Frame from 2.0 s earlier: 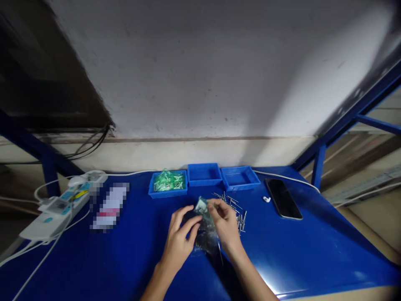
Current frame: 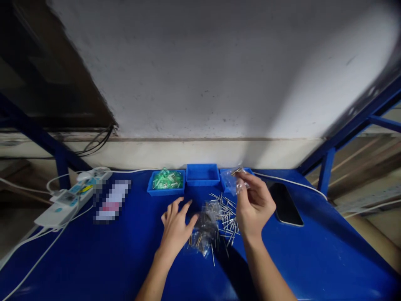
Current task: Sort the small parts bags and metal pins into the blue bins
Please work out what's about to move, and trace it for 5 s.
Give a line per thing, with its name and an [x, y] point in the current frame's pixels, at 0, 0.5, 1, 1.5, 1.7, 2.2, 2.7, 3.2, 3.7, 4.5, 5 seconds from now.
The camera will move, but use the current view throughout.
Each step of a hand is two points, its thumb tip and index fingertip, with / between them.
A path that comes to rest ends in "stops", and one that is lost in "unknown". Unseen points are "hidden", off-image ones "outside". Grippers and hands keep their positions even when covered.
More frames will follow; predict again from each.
small clear bag of metal parts: [234, 178] [205, 177] [205, 177] [205, 177] [205, 177] [205, 177] [205, 177] [205, 177] [205, 177] hidden hidden
small clear bag of metal parts: hidden [202, 220] [191, 220] [210, 185] [188, 178] [188, 178] [188, 178] [188, 178] hidden hidden hidden
small clear bag of metal parts: hidden hidden hidden hidden hidden [198, 229] [198, 227] [218, 171] hidden hidden hidden
small clear bag of metal parts: hidden hidden hidden hidden hidden hidden hidden [191, 246] [206, 234] [203, 221] hidden
left hand: [194, 214]/[194, 202] [193, 226]/[196, 231] [187, 224]/[191, 218] [199, 221]/[199, 209] [193, 220]/[194, 216] [187, 242]/[201, 244] [189, 227]/[193, 228] [185, 243]/[190, 236] [198, 244]/[207, 255] [196, 220]/[201, 217] [195, 225]/[197, 218]
right hand: [238, 182]/[238, 175] [212, 214]/[199, 230] [196, 236]/[186, 231] [222, 191]/[218, 185] [207, 187]/[209, 174] [203, 229]/[201, 231] [203, 227]/[197, 227] [222, 179]/[221, 171] [210, 230]/[205, 231] [210, 222]/[210, 223] [214, 199]/[217, 186]

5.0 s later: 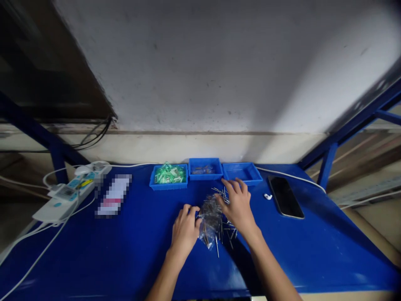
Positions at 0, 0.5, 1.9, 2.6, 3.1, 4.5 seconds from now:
small clear bag of metal parts: hidden [197, 232] [210, 237] hidden hidden hidden
small clear bag of metal parts: hidden hidden hidden [197, 215] [210, 212] [212, 165]
left hand: [198, 218]/[200, 212] [188, 233]/[193, 229] [196, 240]/[208, 234] [190, 218]/[191, 218] [198, 222]/[205, 216] [189, 222]/[188, 220]
right hand: [219, 192]/[221, 180] [205, 237]/[201, 230] [213, 234]/[208, 226] [211, 217]/[210, 212] [212, 213]/[211, 208] [220, 187]/[218, 180]

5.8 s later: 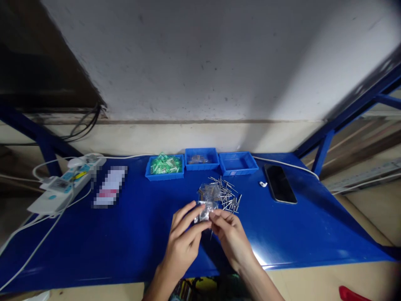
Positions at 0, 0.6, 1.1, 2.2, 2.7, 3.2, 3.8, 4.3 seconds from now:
small clear bag of metal parts: hidden [191, 219] [205, 207] [227, 153] hidden hidden hidden hidden
small clear bag of metal parts: hidden hidden hidden [190, 223] [205, 217] [198, 217] hidden hidden
small clear bag of metal parts: hidden hidden hidden [200, 215] hidden hidden [200, 215] [195, 222]
left hand: [197, 226]/[211, 223] [186, 220]/[187, 211] [193, 225]/[198, 217] [185, 228]/[186, 221] [194, 228]/[199, 224] [189, 219]/[194, 215] [196, 217]/[196, 211] [192, 231]/[193, 235]
right hand: [210, 211]/[207, 218] [209, 192]/[216, 175] [213, 213]/[211, 216] [229, 162]/[228, 155] [207, 221]/[206, 228] [208, 224]/[203, 220] [252, 162]/[253, 156] [200, 221]/[200, 231]

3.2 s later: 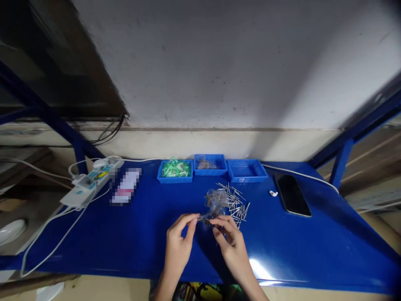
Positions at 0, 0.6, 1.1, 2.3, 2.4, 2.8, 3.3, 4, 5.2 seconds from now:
small clear bag of metal parts: hidden hidden hidden hidden hidden [215, 207] [209, 205] [251, 147] hidden
small clear bag of metal parts: hidden hidden hidden hidden hidden hidden hidden [207, 201] [208, 224]
left hand: [196, 220]/[201, 217] [203, 221]/[204, 215] [199, 232]/[200, 237] [212, 196]/[207, 188] [207, 197]/[207, 191] [206, 213]/[217, 218] [201, 210]/[203, 208] [206, 204]/[204, 195] [199, 227]/[203, 227]
right hand: [215, 227]/[210, 223] [258, 168]/[259, 162] [207, 224]/[206, 234] [246, 167]/[245, 164] [226, 175]/[228, 168] [219, 209]/[217, 219] [217, 220]/[210, 214] [249, 159]/[247, 150] [213, 233]/[208, 232]

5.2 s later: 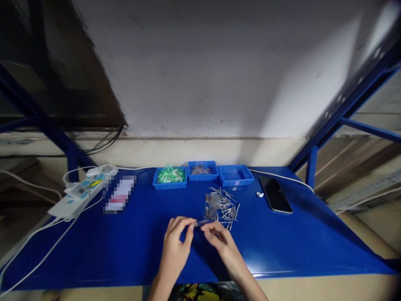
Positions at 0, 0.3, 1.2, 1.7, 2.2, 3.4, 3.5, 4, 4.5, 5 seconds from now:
blue plastic bin: [203, 171] [203, 171] [203, 171] [204, 169] [204, 184] [203, 181] stops
small clear bag of metal parts: [202, 222] [211, 214] hidden hidden hidden hidden hidden hidden hidden hidden
small clear bag of metal parts: hidden hidden [205, 210] [227, 181] [235, 184] hidden hidden hidden hidden hidden
left hand: [194, 225]/[198, 225] [201, 223]/[208, 219] [199, 208]/[203, 211] [201, 184]/[203, 174] [200, 191]/[203, 189] [202, 165]/[199, 168] [203, 166]/[200, 168] [202, 168]/[201, 167] [203, 160]/[202, 161] [199, 175]/[200, 175]
right hand: [207, 230]/[203, 231] [219, 213]/[220, 219] [209, 200]/[207, 215] [227, 186]/[227, 188] [234, 189]/[237, 189] [223, 197]/[221, 191] [222, 197]/[221, 192] [222, 197]/[220, 192] [227, 198]/[225, 192] [211, 192]/[209, 183]

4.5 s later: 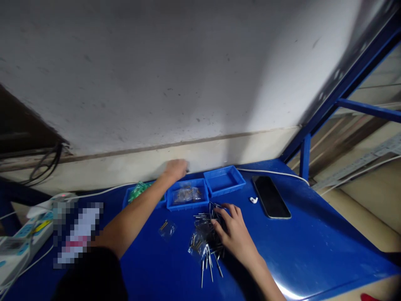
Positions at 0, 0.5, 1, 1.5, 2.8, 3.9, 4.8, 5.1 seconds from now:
blue plastic bin: [187, 195] [189, 194] [188, 186] stops
small clear bag of metal parts: [167, 228] [167, 228] [166, 230] [179, 245] hidden hidden hidden hidden
small clear bag of metal parts: hidden hidden hidden hidden hidden [186, 256] [182, 225] [181, 226]
left hand: [184, 171]/[183, 170] [178, 195]/[180, 193] [167, 231]/[164, 224] [174, 251]/[180, 247] [197, 249]/[193, 232] [177, 264]/[188, 256] [176, 231]/[179, 228] [177, 236]/[182, 230]
right hand: [215, 220]/[213, 211] [194, 216]/[192, 203] [188, 201]/[188, 195] [181, 238]/[183, 227] [215, 261]/[217, 240] [188, 248]/[186, 246] [185, 236]/[183, 232] [188, 236]/[185, 232]

